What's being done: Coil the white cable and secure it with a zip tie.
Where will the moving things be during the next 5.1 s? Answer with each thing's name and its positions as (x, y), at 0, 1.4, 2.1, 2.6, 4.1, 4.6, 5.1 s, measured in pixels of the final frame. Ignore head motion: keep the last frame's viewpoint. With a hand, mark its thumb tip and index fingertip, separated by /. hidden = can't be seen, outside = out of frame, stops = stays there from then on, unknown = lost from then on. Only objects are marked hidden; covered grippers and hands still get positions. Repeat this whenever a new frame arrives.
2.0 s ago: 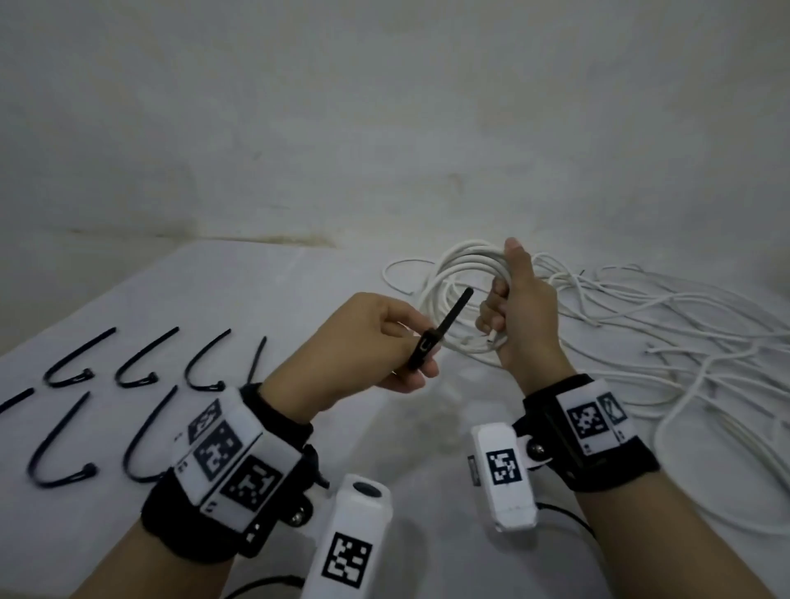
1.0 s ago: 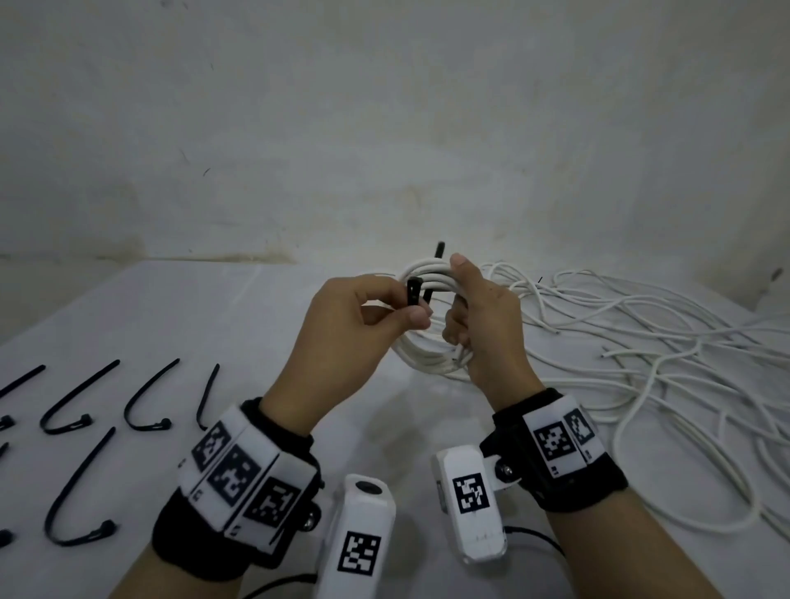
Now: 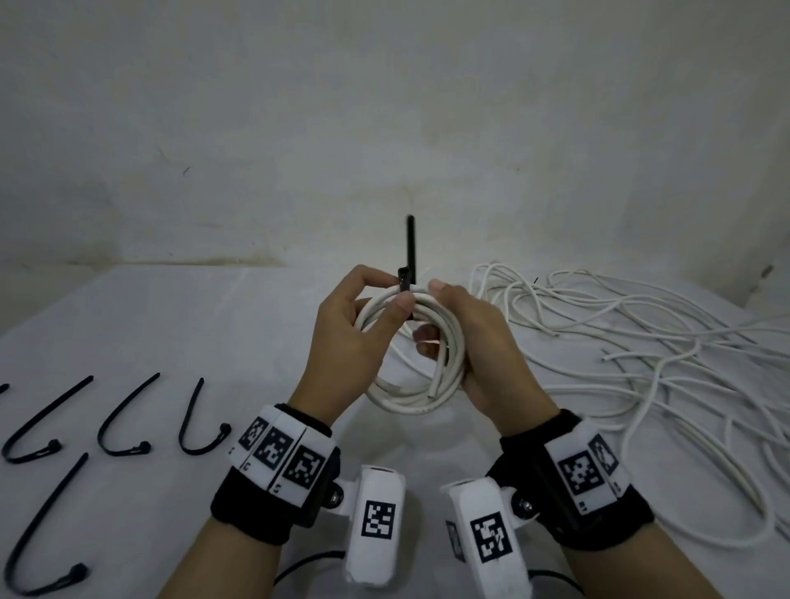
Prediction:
coiled white cable: (411, 350) (412, 394) (415, 394) (422, 397) (451, 334) (448, 349) (436, 351)
black zip tie: (409, 263) (419, 328) (442, 320) (453, 316) (467, 262) (465, 274) (458, 277)
left hand: (409, 293)/(401, 292) (425, 323)/(412, 347) (432, 335)/(428, 312) (437, 343)/(442, 330) (423, 357)/(400, 320) (435, 356)/(427, 325) (423, 350)/(423, 337)
right hand: (428, 284)/(408, 300) (430, 310)/(420, 300) (461, 268)/(468, 278) (463, 278)/(477, 286) (471, 278)/(469, 312) (472, 291)/(461, 318) (463, 294)/(449, 313)

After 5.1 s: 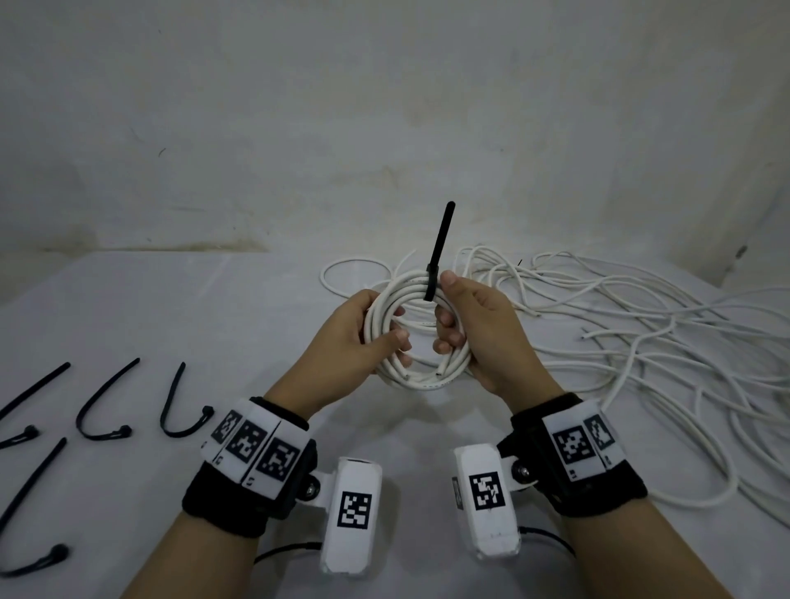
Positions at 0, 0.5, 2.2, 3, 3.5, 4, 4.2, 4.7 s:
coiled white cable: (417, 329) (417, 347) (120, 240) (123, 264) (112, 263) (94, 263) stops
black zip tie: (438, 254) (443, 274) (136, 210) (120, 241) (119, 236) stops
long white cable: hidden hidden hidden hidden hidden (392, 319) (413, 309) (519, 289)
left hand: (405, 327)/(404, 315) (400, 304)/(413, 323) (96, 239)/(100, 240) (144, 286)/(96, 266) (134, 263)/(91, 234) (274, 230)/(276, 225) (373, 257)/(374, 254) (503, 323)/(507, 309)
right hand: (444, 272)/(430, 291) (432, 269)/(432, 268) (302, 301)/(300, 291) (298, 302)/(292, 295) (301, 301)/(295, 296) (366, 275)/(360, 282) (454, 278)/(456, 269) (519, 257)/(528, 229)

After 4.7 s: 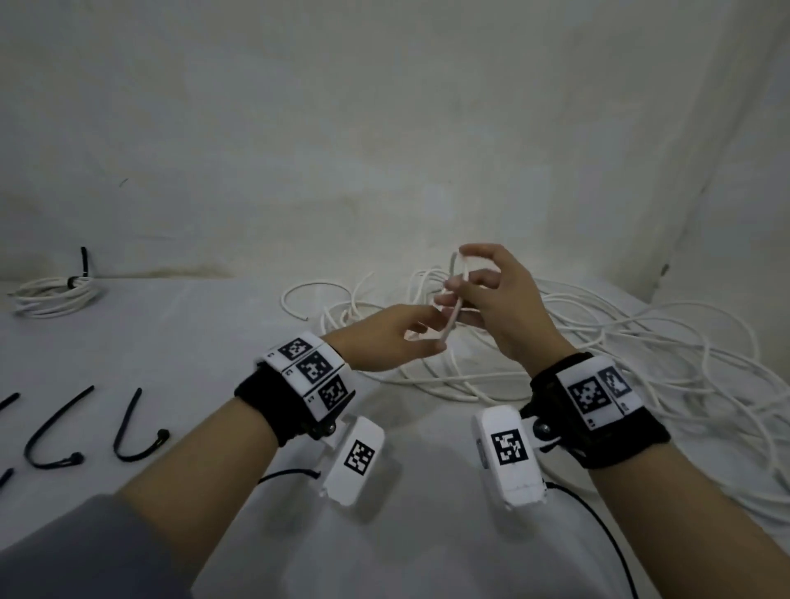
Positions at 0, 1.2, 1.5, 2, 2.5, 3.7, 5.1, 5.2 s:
long white cable: (454, 309) (397, 235) (389, 212) (385, 232) (387, 264) (356, 179) (330, 256) (327, 254)
left hand: (442, 340)/(447, 327) (343, 259)/(352, 275) (341, 263)/(347, 279) (369, 295)/(371, 300) (344, 279)/(349, 285) (277, 226)/(299, 256) (300, 217)/(325, 261) (294, 213)/(321, 260)
right hand: (452, 281)/(460, 256) (461, 203)/(458, 202) (473, 190)/(467, 197) (431, 188)/(422, 209) (447, 253)/(451, 283) (442, 186)/(419, 188) (333, 227)/(341, 202) (335, 219)/(337, 221)

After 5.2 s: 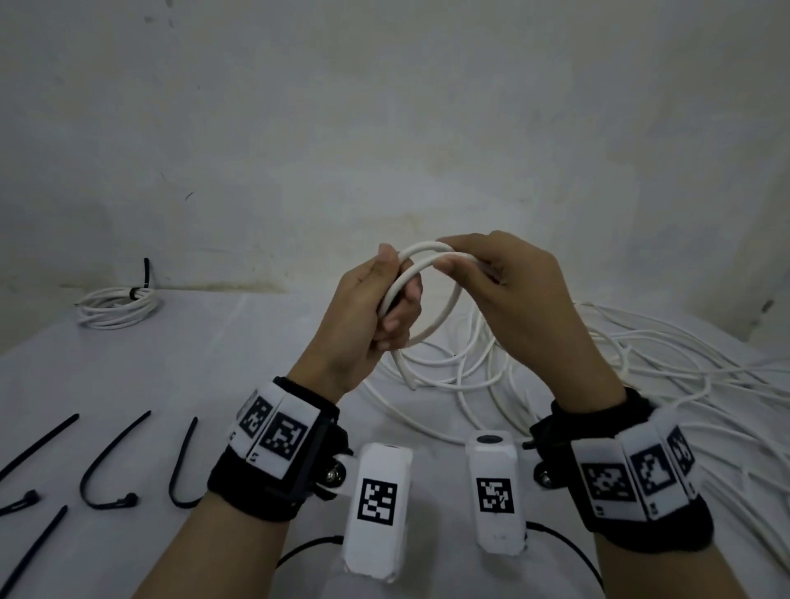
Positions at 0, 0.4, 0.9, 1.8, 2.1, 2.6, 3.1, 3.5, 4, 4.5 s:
long white cable: (422, 290) (434, 297) (354, 238) (314, 235) (352, 254) (448, 312) (443, 303) (451, 308) (406, 275) (333, 247)
left hand: (389, 242)/(419, 299) (401, 238)/(425, 286) (304, 213)/(314, 235) (261, 211)/(275, 228) (312, 219)/(331, 242) (415, 257)/(434, 291) (424, 245)/(430, 279) (423, 245)/(422, 294) (357, 221)/(363, 260) (269, 214)/(288, 241)
right hand: (436, 250)/(430, 250) (450, 235)/(467, 288) (495, 250)/(491, 238) (430, 321)/(406, 311) (399, 330)/(383, 324) (442, 271)/(466, 259) (479, 267)/(445, 228) (459, 249)/(457, 257) (473, 265)/(467, 288) (503, 300)/(505, 302)

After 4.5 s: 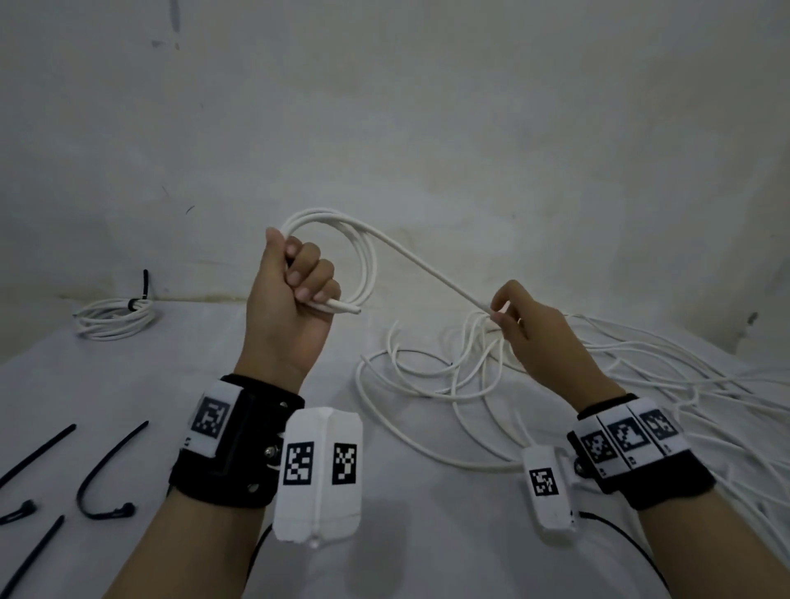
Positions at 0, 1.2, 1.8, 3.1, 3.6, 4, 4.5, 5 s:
long white cable: (331, 261) (425, 328) (426, 325) (424, 321) (458, 359) (462, 358) (466, 351) (474, 345)
left hand: (269, 229)/(288, 256) (394, 270)/(399, 301) (391, 262)/(412, 298) (384, 266)/(415, 296) (461, 304)/(472, 334) (457, 304)/(466, 338) (467, 298)/(461, 326) (460, 293)/(472, 326)
right hand: (495, 312)/(496, 314) (491, 303)/(491, 309) (526, 292)/(518, 300) (531, 362)/(491, 369) (468, 355)/(478, 351) (522, 307)/(525, 309) (481, 315)/(472, 284) (480, 298)/(484, 310)

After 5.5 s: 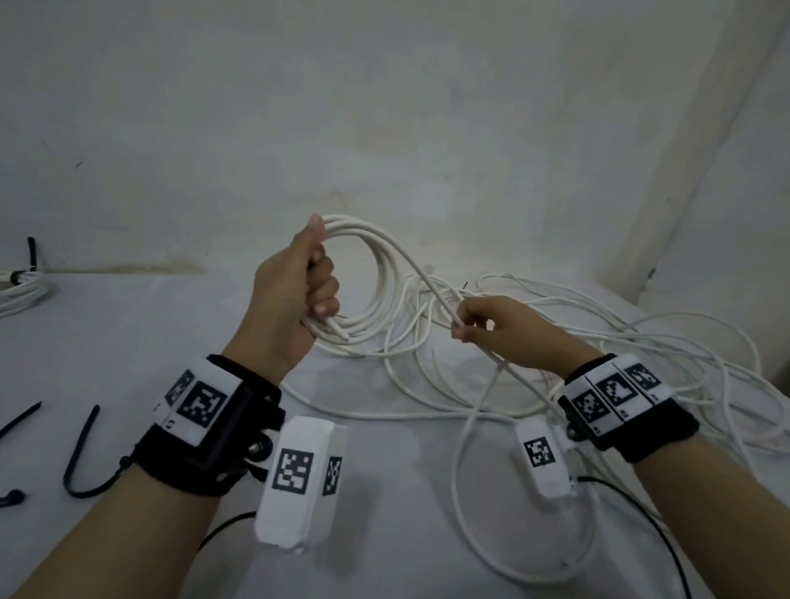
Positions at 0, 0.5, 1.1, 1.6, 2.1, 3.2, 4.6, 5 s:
long white cable: (352, 283) (343, 266) (313, 247) (291, 246) (320, 257) (396, 306) (393, 293) (385, 294)
left hand: (313, 214)/(306, 256) (293, 205)/(295, 250) (246, 192)/(256, 244) (218, 195)/(234, 243) (267, 199)/(282, 248) (357, 225)/(368, 287) (376, 214)/(366, 267) (371, 227)/(373, 267)
right hand: (452, 330)/(461, 339) (523, 215)/(526, 221) (527, 218)/(511, 205) (505, 273)/(489, 266) (420, 296)/(402, 313) (399, 232)/(383, 211) (399, 244)/(391, 230) (380, 246)/(393, 249)

